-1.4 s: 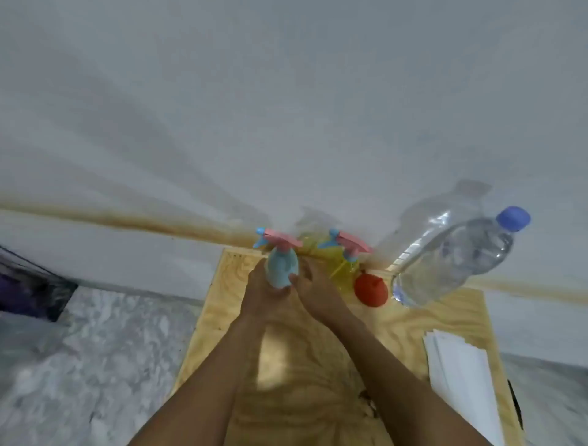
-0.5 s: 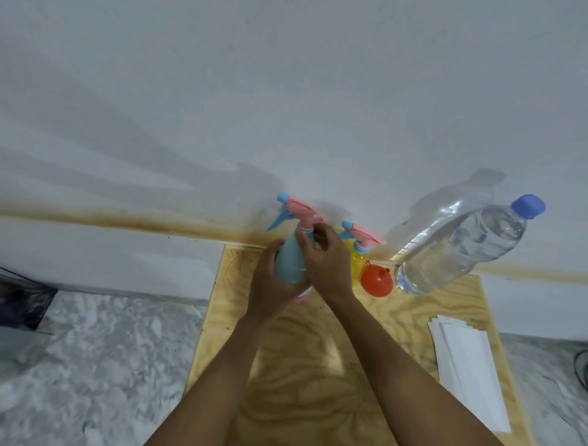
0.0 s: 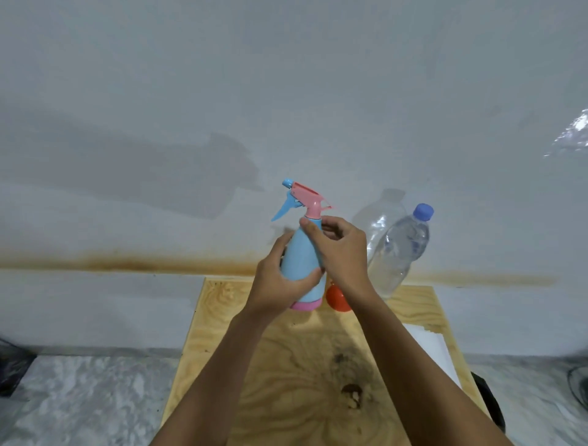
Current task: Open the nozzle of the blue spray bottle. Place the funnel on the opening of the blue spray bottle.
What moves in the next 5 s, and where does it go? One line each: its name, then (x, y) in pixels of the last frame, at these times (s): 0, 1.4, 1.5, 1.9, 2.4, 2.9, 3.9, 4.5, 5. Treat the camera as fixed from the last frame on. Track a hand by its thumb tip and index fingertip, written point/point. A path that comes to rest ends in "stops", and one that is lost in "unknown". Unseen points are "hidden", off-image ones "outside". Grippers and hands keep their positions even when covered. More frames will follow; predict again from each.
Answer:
blue spray bottle body: (302, 267) (319, 270) (319, 270) (318, 268) (313, 265) (308, 280) (285, 336) (284, 341) (286, 342)
pink and blue spray nozzle with tube: (304, 197) (335, 197) (333, 195) (326, 195) (316, 197) (349, 184) (330, 294) (314, 311) (313, 313)
left hand: (324, 269)/(299, 232) (339, 271)/(320, 232) (340, 269)/(320, 230) (344, 270)/(326, 231) (339, 268)/(317, 230) (328, 287)/(302, 246) (302, 348)/(281, 316) (300, 355)/(280, 322) (303, 353)/(280, 319)
right hand: (303, 219)/(309, 221) (324, 215)/(319, 211) (327, 216)/(327, 208) (321, 216)/(328, 209) (318, 211)/(322, 208) (338, 198)/(338, 195) (326, 305)/(330, 303) (316, 321)/(319, 323) (324, 321)/(332, 325)

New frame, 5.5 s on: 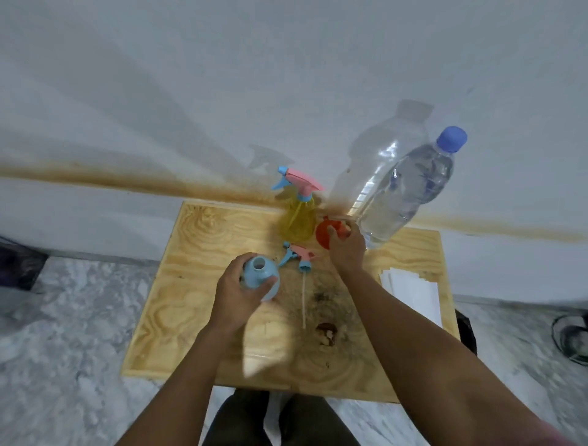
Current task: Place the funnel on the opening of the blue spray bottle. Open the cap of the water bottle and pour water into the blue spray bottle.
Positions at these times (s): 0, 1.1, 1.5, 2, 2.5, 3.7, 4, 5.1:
red funnel: (330, 233) (302, 258) (271, 251) (259, 249) (259, 254) (259, 259) stops
clear plastic water bottle: (408, 191) (408, 191) (408, 191) (408, 191) (408, 191) (408, 191) (408, 191) (398, 247)
blue bottle cap: (451, 139) (451, 139) (451, 139) (451, 139) (451, 139) (451, 139) (451, 139) (432, 193)
left hand: (274, 280)/(259, 260) (274, 263)/(267, 229) (246, 239)/(252, 239) (239, 231)/(239, 247) (239, 236)/(237, 257) (294, 190)/(294, 183) (440, 188)/(412, 141) (432, 257)/(396, 203)
right hand: (332, 227)/(341, 222) (326, 236)/(317, 243) (307, 224)/(299, 232) (286, 246)/(284, 244) (285, 250)/(284, 245) (350, 241)/(355, 232) (396, 224)/(425, 214) (381, 262)/(402, 231)

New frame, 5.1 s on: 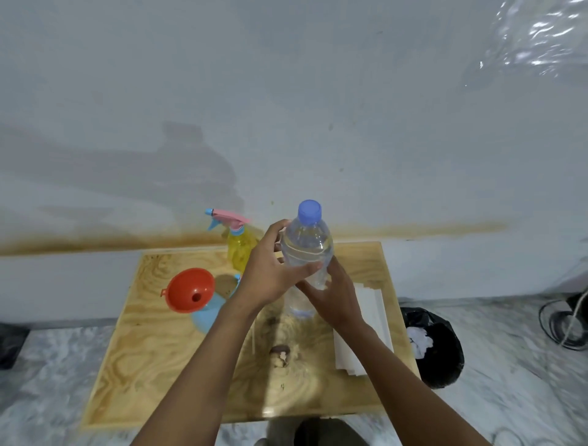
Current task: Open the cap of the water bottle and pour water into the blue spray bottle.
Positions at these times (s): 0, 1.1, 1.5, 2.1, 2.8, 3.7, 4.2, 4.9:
clear plastic water bottle: (305, 260) (294, 296) (297, 296) (297, 295) (296, 293) stops
blue bottle cap: (310, 211) (300, 254) (302, 253) (298, 255) (298, 251) (294, 253) (319, 244) (319, 357)
left hand: (322, 264)/(295, 223) (324, 292)/(299, 249) (321, 291)/(302, 253) (321, 291)/(301, 253) (319, 290)/(299, 250) (319, 292)/(296, 250) (320, 293)/(300, 253) (320, 291)/(301, 253)
right hand: (293, 276)/(311, 246) (287, 253)/(303, 239) (294, 252)/(291, 236) (294, 252)/(290, 231) (291, 254)/(307, 235) (303, 254)/(294, 236) (325, 242)/(321, 218) (316, 350)/(318, 345)

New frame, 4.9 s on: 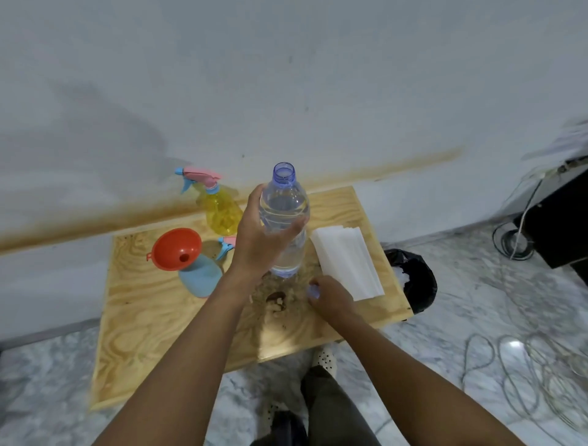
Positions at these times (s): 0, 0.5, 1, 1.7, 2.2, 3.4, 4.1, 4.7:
clear plastic water bottle: (285, 223) (283, 222) (284, 222) (281, 215) (267, 249) (263, 292) stops
left hand: (306, 218)/(282, 187) (306, 220)/(279, 186) (307, 218)/(271, 187) (291, 199)/(261, 173) (194, 265)/(143, 244) (153, 254)/(160, 258) (154, 255)/(158, 256) (152, 254)/(156, 255)
right hand: (310, 288)/(310, 285) (309, 264)/(315, 248) (267, 237)/(279, 198) (265, 229)/(272, 168) (241, 251)/(235, 200) (229, 284)/(203, 244) stops

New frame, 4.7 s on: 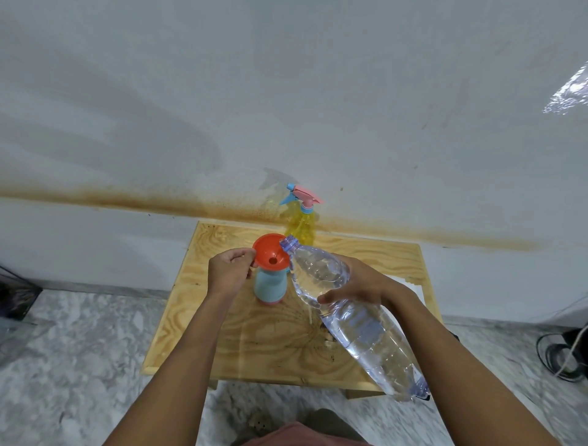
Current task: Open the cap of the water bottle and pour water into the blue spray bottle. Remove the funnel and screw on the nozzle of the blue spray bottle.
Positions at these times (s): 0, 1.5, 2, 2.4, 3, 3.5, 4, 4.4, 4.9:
clear plastic water bottle: (354, 317) (347, 312) (344, 294) (365, 275) (382, 239) (385, 240) (379, 241) stops
left hand: (253, 249)/(256, 251) (252, 251)/(256, 252) (271, 255)/(255, 239) (337, 242)/(321, 213) (398, 222)/(393, 195) (404, 231)/(393, 202) (323, 223)/(312, 204) (241, 273)/(237, 250) (278, 276)/(266, 264)
right hand: (319, 302)/(307, 256) (318, 302)/(315, 255) (320, 288)/(331, 232) (346, 268)/(374, 223) (358, 241)/(384, 211) (361, 244)/(389, 217) (331, 276)/(356, 273) (290, 248)/(297, 249) (290, 246)/(285, 250)

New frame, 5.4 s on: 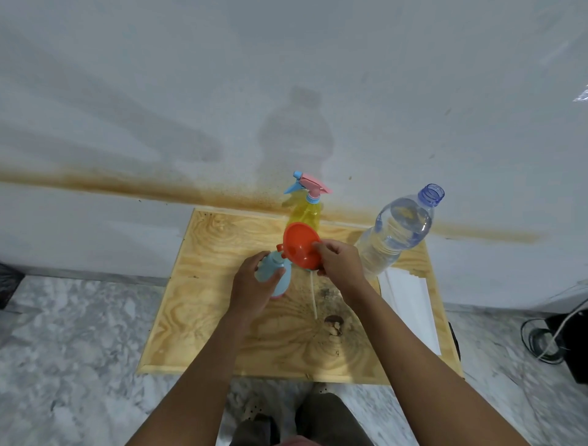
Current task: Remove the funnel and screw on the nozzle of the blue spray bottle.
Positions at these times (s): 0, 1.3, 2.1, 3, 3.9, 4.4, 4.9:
pink and blue spray nozzle with tube: (311, 252) (311, 252) (311, 252) (305, 250) (340, 177) (314, 198) (296, 220)
red funnel: (302, 246) (338, 290) (328, 298) stops
left hand: (281, 269)/(269, 253) (281, 270)/(268, 253) (281, 269)/(266, 252) (286, 279)/(268, 253) (289, 289)/(270, 254) (297, 297)/(280, 255) (303, 283)/(282, 239)
right hand: (317, 242)/(310, 243) (350, 308)/(354, 311) (328, 295)/(337, 286) (312, 261)/(317, 264) (330, 197)/(335, 183) (304, 214)/(303, 203) (293, 231)/(292, 218)

